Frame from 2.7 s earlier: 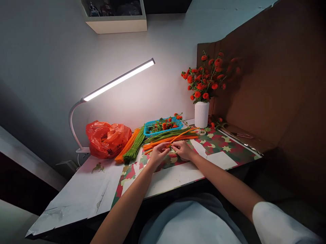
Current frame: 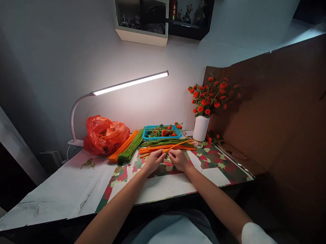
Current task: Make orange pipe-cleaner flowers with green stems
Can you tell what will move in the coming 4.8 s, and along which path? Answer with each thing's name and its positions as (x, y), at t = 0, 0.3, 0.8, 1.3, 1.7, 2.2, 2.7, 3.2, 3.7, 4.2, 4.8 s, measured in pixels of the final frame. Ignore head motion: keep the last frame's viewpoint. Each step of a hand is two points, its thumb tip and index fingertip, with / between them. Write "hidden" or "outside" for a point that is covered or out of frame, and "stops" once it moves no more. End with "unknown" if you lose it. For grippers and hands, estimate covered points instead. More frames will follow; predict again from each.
left hand: (168, 154)/(167, 158) (166, 152)/(169, 149) (167, 154)/(168, 150) (167, 155)/(164, 153) (165, 158)/(163, 158) (166, 151)/(163, 151) (166, 154)/(164, 152) (166, 155)/(164, 154) (167, 153)/(163, 151) (166, 150)/(163, 151) (167, 153)/(166, 150)
right hand: (168, 153)/(172, 159) (168, 152)/(169, 158) (167, 152)/(167, 149) (167, 153)/(168, 151) (169, 158)/(167, 155) (166, 152)/(167, 151) (165, 153)/(167, 152) (166, 155)/(166, 153) (167, 154)/(166, 150) (166, 154)/(163, 150) (165, 155)/(161, 149)

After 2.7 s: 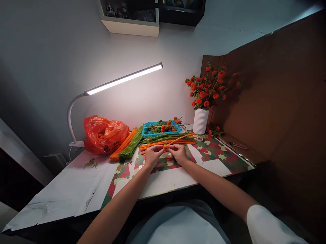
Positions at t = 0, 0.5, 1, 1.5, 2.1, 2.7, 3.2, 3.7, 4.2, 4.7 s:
left hand: (166, 149)/(164, 148) (166, 151)/(165, 150) (167, 148)/(163, 146) (165, 146)/(163, 146) (167, 149)/(166, 146) (166, 150)/(165, 147) (161, 144)/(161, 144) (165, 148)/(162, 146) (167, 148)/(165, 148) (169, 151)/(166, 146)
right hand: (166, 149)/(167, 148) (166, 150)/(167, 149) (167, 149)/(166, 145) (166, 149)/(163, 145) (166, 150)/(161, 145) (165, 152)/(161, 148) (165, 150)/(166, 141) (166, 149)/(164, 145) stops

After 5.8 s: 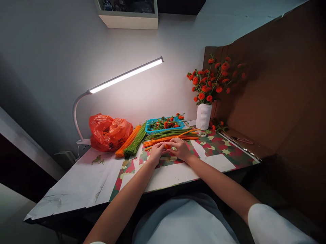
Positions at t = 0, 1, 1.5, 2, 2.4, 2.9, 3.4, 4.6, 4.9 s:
left hand: (168, 143)/(168, 143) (109, 137)/(106, 138) unknown
right hand: (167, 149)/(164, 144) (170, 146)/(166, 140) (170, 146)/(166, 142) (170, 147)/(166, 143) (174, 143)/(171, 142) (174, 136)/(172, 138) (170, 135)/(169, 133) (176, 124)/(177, 127) (200, 105)/(196, 107)

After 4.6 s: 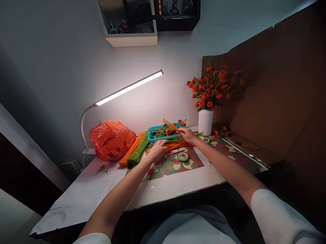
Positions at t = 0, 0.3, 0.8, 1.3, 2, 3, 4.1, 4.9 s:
orange pipe cleaner: hidden hidden hidden hidden hidden hidden (163, 140) (161, 150)
orange pipe cleaner: hidden hidden hidden hidden hidden hidden (167, 140) (164, 152)
left hand: (166, 151)/(170, 151) (165, 151)/(167, 151) (164, 150)/(167, 145) (161, 147)/(161, 144) (164, 154)/(163, 145) (159, 145)/(161, 146) (164, 139)/(163, 142) (147, 139)/(149, 143)
right hand: (178, 131)/(179, 135) (201, 112)/(197, 114) (176, 144)/(180, 145) (187, 145)/(187, 140) (189, 143)/(188, 143) (184, 139)/(183, 139) (170, 140)/(171, 141) (174, 125)/(174, 124)

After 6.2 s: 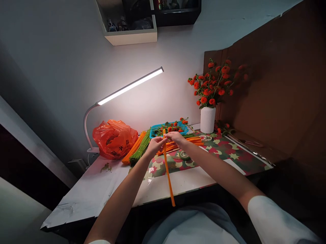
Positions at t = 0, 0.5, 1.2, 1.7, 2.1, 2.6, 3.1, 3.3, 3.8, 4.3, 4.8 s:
orange pipe cleaner: (168, 169) (139, 154) (140, 177) (140, 176) (140, 176) (140, 175) (140, 174) (141, 171) (141, 169) (140, 166) (140, 162)
orange pipe cleaner: (169, 172) (192, 136) (196, 158) (196, 157) (196, 157) (196, 157) (197, 157) (197, 157) (197, 157) (194, 152) (196, 154)
left hand: (168, 139)/(166, 143) (144, 127)/(146, 128) (169, 151)/(169, 150) (170, 152)/(169, 152) (169, 151)/(169, 154) (169, 151)/(169, 152) (170, 153)/(169, 154) (170, 154)/(169, 156) (171, 156)/(167, 159) (169, 155)/(166, 158) (170, 156)/(170, 158)
right hand: (164, 135)/(165, 137) (185, 112)/(186, 113) (170, 151)/(173, 154) (171, 152)/(173, 155) (170, 152)/(174, 156) (171, 152)/(174, 156) (171, 151)/(176, 156) (170, 152)/(175, 157) (170, 156)/(173, 159) stops

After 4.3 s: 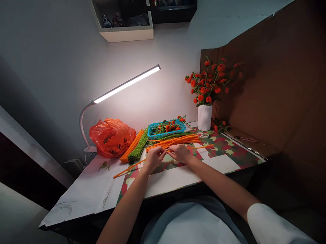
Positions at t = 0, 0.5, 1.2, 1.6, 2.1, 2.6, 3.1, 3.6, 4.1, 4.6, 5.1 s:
orange pipe cleaner: (139, 163) (139, 160) (139, 163) (139, 160) (141, 162) (142, 168) (140, 166) (141, 164) (137, 167) (140, 154) (145, 172)
left hand: (167, 152)/(165, 155) (168, 153)/(168, 155) (168, 154)/(165, 152) (167, 153)/(168, 154) (166, 156)/(169, 154) (169, 152)/(167, 155) (167, 153)/(169, 153) (168, 154)/(169, 155) (168, 153)/(165, 157) (167, 156)/(169, 156) (170, 161)/(167, 167)

